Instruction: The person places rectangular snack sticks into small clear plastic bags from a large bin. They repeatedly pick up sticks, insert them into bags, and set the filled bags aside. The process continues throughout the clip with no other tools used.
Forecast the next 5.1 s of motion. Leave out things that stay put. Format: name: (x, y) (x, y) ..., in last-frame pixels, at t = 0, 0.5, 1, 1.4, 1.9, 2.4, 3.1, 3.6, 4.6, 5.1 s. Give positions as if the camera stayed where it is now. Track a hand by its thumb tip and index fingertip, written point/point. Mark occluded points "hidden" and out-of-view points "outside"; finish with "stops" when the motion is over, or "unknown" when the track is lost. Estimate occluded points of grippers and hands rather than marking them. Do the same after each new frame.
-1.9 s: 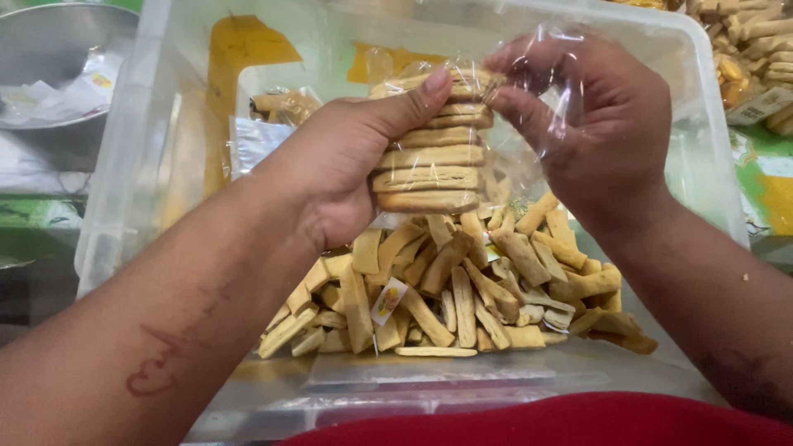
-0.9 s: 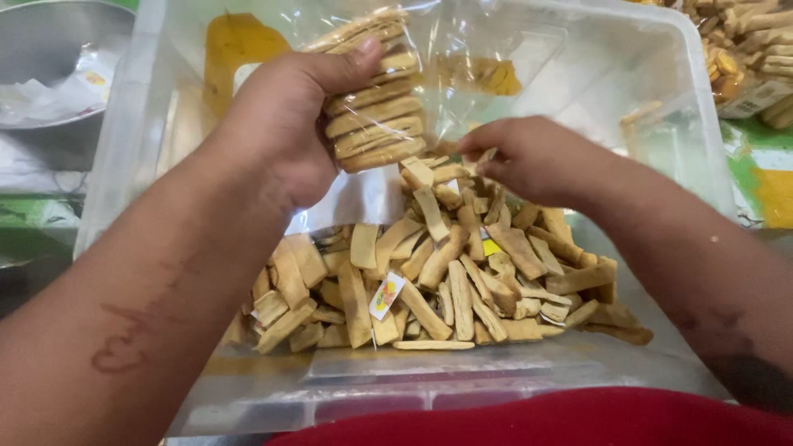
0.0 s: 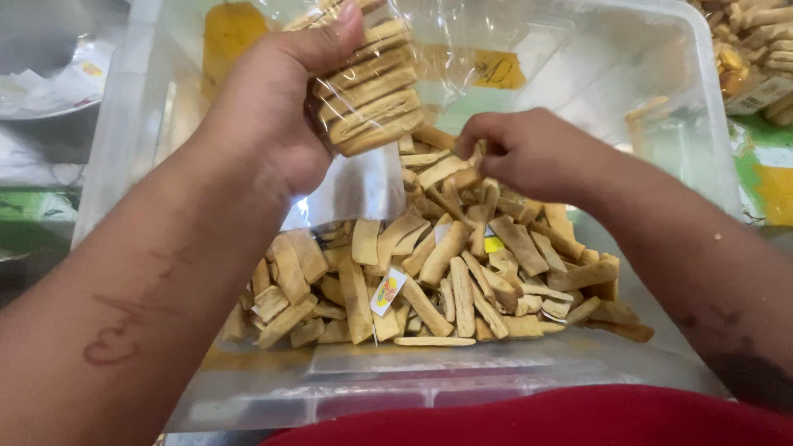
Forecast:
clear plastic bag of snack sticks: (374, 74) (402, 96) (403, 100) (401, 95) (399, 94) (400, 95) (428, 104) (455, 135) (397, 82) (406, 95)
short tan snack stick: (468, 176) (522, 28) (529, 45) hidden hidden hidden hidden hidden hidden hidden
rectangular snack stick: hidden hidden hidden hidden (502, 197) (528, 37) (475, 70) (454, 101) hidden hidden
left hand: (351, 19)/(370, 31) (384, 43)/(403, 61) (395, 47)/(419, 70) (391, 45)/(409, 66) (387, 43)/(406, 63) (384, 42)/(403, 66) (451, 41)/(432, 32) (485, 106)/(478, 72) (359, 58)/(385, 66) (346, 45)/(404, 64)
right hand: (480, 164)/(468, 155) (568, 28)/(560, 28) (551, 49)/(545, 49) (513, 191)/(532, 205) (497, 205)/(512, 208) (557, 49)/(555, 21) (509, 96)/(504, 73) (504, 106)/(521, 49) (479, 200)/(484, 197) (496, 258)/(511, 231)

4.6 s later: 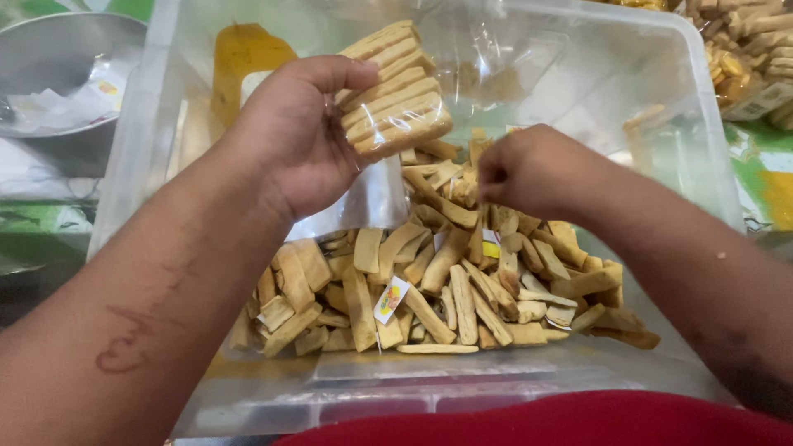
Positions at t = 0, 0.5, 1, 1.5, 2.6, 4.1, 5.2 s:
clear plastic bag of snack sticks: (399, 89) (408, 101) (411, 101) (449, 106) (446, 175) hidden hidden
small clear plastic bag: hidden hidden hidden hidden hidden (317, 176) (516, 163)
small paper label: (491, 244) (492, 236) (525, 142) hidden hidden hidden hidden
left hand: (361, 66)/(387, 73) (349, 53)/(406, 71) (351, 47)/(408, 68) (409, 70)/(442, 81) (459, 121)/(474, 133) (118, 121)/(138, 88) (533, 117)/(539, 69)
right hand: (482, 204)/(487, 201) (498, 262)/(514, 234) (526, 135)/(520, 135) (549, 70)/(552, 61) (487, 166)/(449, 121) (457, 240)/(415, 197) (531, 98)/(529, 126)

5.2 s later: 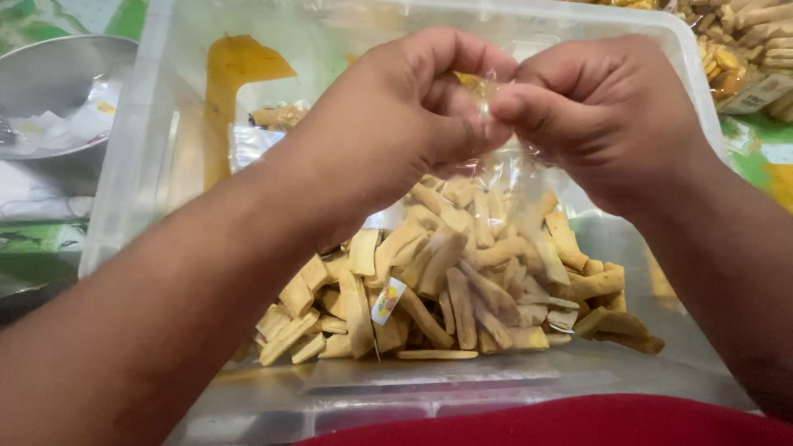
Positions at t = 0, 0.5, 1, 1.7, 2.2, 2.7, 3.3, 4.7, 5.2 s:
small clear plastic bag: (502, 167) (578, 130) (513, 87) (453, 153) (407, 161) (406, 155) (390, 128) (408, 131) (408, 130)
left hand: (515, 122)/(520, 74) (458, 62)/(464, 117) (449, 131)/(472, 131) (420, 91)/(438, 127) (336, 76)/(369, 80) (346, 66)/(385, 83) (303, 53)/(366, 62) (305, 55)/(376, 67) (308, 52)/(379, 64)
right hand: (514, 103)/(513, 130) outside/(636, 39) outside/(552, 21) (438, 261)/(389, 144) (477, 352)/(401, 347) (497, 269)/(456, 253) (478, 170)/(477, 175) (506, 169)/(513, 156) (509, 246)/(499, 226)

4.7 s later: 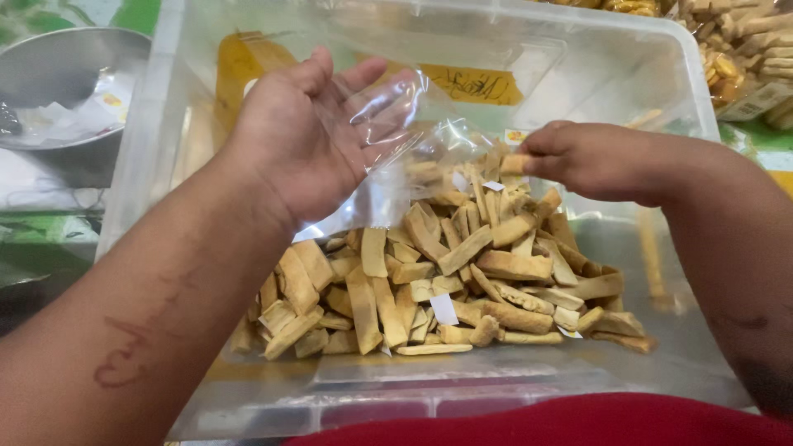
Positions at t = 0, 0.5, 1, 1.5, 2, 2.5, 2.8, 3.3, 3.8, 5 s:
small clear plastic bag: (415, 130) (416, 129) (414, 123) (412, 123) (418, 130) (416, 130) (395, 93) (404, 93) (398, 88) (394, 99)
small bunch of snack sticks: (513, 258) (513, 258) (511, 206) (517, 234) (517, 256) (507, 282) (512, 286) (472, 183) (453, 181) (435, 106)
left hand: (316, 54)/(385, 67) (319, 51)/(388, 64) (317, 46)/(387, 57) (317, 49)/(386, 60) (326, 53)/(394, 64) (326, 60)/(391, 72) (286, 53)/(353, 59) (283, 56)/(351, 61) (289, 58)/(348, 74) (389, 91)/(392, 95)
right hand: (513, 171)/(520, 158) (514, 248)/(505, 228) (517, 212)/(513, 206) (530, 246)/(516, 217) (515, 261)/(508, 254) (516, 296)/(521, 278) (513, 305)/(492, 268) (478, 199)/(483, 173) (459, 203)/(474, 180) (407, 143)/(413, 65)

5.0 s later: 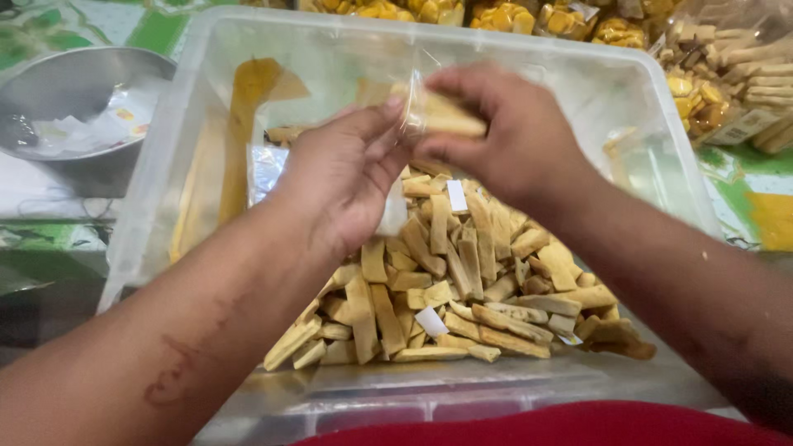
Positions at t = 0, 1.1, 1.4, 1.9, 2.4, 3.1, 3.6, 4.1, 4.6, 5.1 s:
small clear plastic bag: (396, 105) (381, 94) (403, 77) (403, 94) (422, 79) (375, 60) (381, 71) (423, 95) (434, 97) (445, 109)
small bunch of snack sticks: (440, 114) (386, 108) (386, 77) (366, 87) (387, 72) (367, 75) (367, 93) (409, 119) (422, 127) (433, 144)
rectangular snack stick: hidden (370, 252) (370, 252) (370, 252) (370, 252) (371, 258) (430, 193) (519, 66) (475, 74) (453, 99)
left hand: (392, 98)/(394, 102) (360, 53)/(385, 61) (451, 92)/(462, 98) (391, 67)/(416, 80) (401, 52)/(430, 75) (337, 22)/(357, 38) (343, 32)/(362, 59) (397, 65)/(420, 86) (416, 66)/(437, 92) (437, 80)/(456, 103)
right hand: (410, 149)/(417, 74) (387, 164)/(407, 80) (423, 140)/(427, 64) (405, 136)/(412, 72) (447, 107)/(433, 66) (407, 255)/(373, 258) (438, 218)/(398, 175) (544, 67)/(536, 41) (513, 83)/(501, 47) (512, 107)/(500, 94)

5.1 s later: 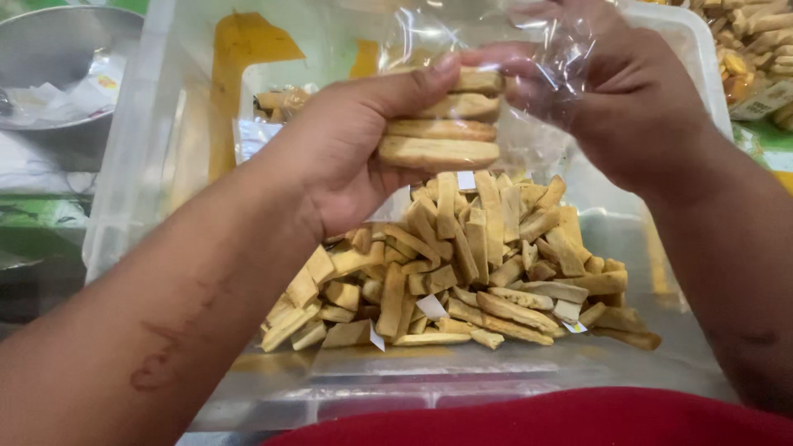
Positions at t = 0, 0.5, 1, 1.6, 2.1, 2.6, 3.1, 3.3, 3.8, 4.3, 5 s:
small clear plastic bag: (452, 93) (401, 67) (411, 84) (395, 68) (408, 86) (422, 110) (376, 68) (352, 67) (365, 72) (360, 67) (352, 60)
stack of empty plastic bags: (258, 142) (258, 142) (258, 142) (258, 142) (258, 142) (258, 142) (258, 142) (258, 142) (344, 202) (504, 132) (489, 152)
small bunch of snack sticks: (439, 131) (389, 84) (399, 105) (383, 99) (400, 118) (412, 140) (371, 83) (351, 73) (365, 80) (360, 77) (352, 72)
rectangular snack stick: (461, 82) (395, 32) (403, 56) (382, 50) (401, 68) (412, 95) hidden hidden hidden hidden hidden
rectangular snack stick: hidden hidden hidden (428, 179) (493, 54) (459, 71) hidden hidden hidden hidden hidden
left hand: (444, 60)/(464, 86) (364, 24)/(389, 35) (372, 37)/(394, 53) (352, 24)/(377, 49) (383, 42)/(397, 79) (402, 73)/(413, 98) (349, 16)/(361, 35) outside/(328, 20) (311, 11)/(328, 28) unknown
right hand: (525, 91)/(512, 76) (484, 195)/(485, 181) (419, 175)/(419, 148) (437, 182)/(439, 178) (544, 30)/(521, 28) (491, 87)/(476, 62) (522, 39)/(504, 26) (425, 140)/(414, 111) (355, 195)/(337, 131) (508, 119)/(517, 95) (351, 189)/(337, 171)

